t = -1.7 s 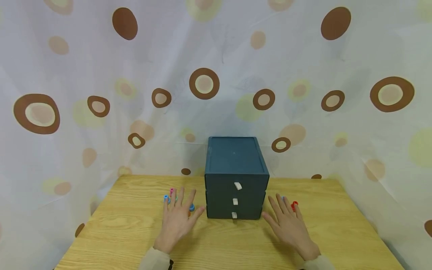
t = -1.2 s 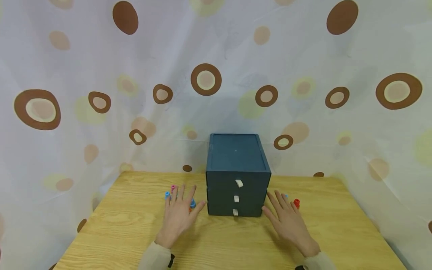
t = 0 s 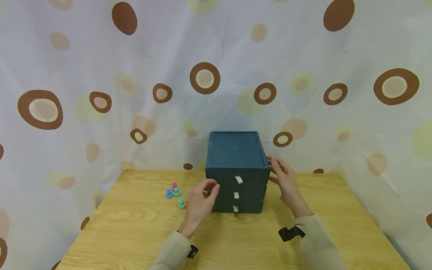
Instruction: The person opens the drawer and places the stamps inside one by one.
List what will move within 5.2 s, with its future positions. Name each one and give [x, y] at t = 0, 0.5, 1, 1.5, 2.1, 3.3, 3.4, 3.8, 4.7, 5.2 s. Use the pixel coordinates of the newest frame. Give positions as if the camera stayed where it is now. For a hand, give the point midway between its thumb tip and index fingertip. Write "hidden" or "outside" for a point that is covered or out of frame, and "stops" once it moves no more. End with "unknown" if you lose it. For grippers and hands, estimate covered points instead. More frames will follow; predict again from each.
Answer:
dark blue top drawer with white pull tab: [238, 177] [238, 177] [238, 178] [238, 178] [238, 179] [239, 189] [238, 190] [239, 194] [240, 198] [241, 202]
left hand: [224, 183] [238, 179] [244, 178] [246, 179] [246, 181] [246, 193] [246, 194] [247, 199] [250, 203] [251, 207]

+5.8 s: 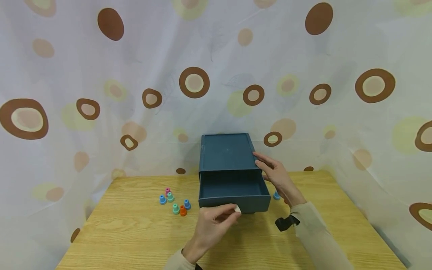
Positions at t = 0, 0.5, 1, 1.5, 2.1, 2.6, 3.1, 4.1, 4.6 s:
left hand: [243, 209] [231, 207] [200, 204] [192, 199] [181, 194] [177, 195] [183, 202] [184, 202] [183, 195]

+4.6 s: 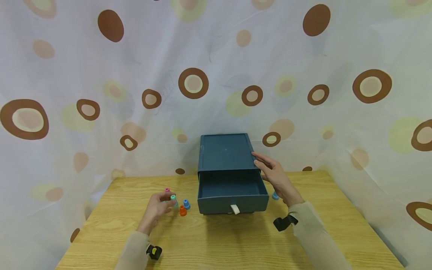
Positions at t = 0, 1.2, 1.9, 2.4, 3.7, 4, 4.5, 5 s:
mint green stamp: [174, 201] [181, 178] [190, 173] [198, 173] [214, 179] [216, 182] [216, 183] [217, 186]
left hand: [182, 195] [190, 174] [198, 169] [205, 169] [222, 174] [223, 177] stops

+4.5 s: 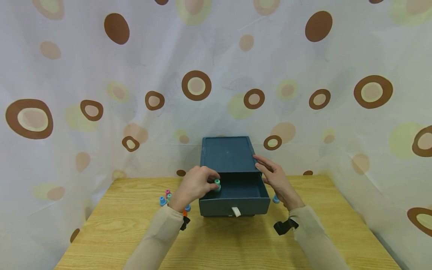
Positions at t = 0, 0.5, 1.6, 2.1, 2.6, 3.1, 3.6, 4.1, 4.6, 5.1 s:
left hand: [225, 182] [225, 182] [205, 172] [199, 177] [194, 183] [190, 191] [188, 200] [190, 206] stops

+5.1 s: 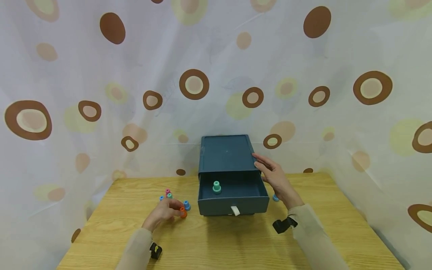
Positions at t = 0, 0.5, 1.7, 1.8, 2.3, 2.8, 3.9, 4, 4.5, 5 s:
orange stamp: [183, 212] [179, 205] [183, 184] [184, 182] [188, 177] [196, 171] [218, 174] [220, 174] [226, 179] [228, 182]
left hand: [191, 207] [187, 199] [192, 180] [193, 179] [197, 173] [204, 168] [224, 170] [226, 171] [232, 175] [235, 180]

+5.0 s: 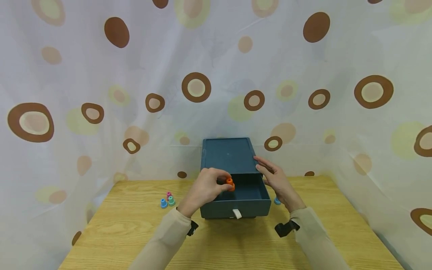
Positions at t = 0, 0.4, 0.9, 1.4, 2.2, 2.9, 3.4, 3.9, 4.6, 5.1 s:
left hand: [237, 182] [237, 183] [237, 183] [237, 184] [231, 176] [215, 173] [208, 178] [202, 186] [197, 193] [194, 196]

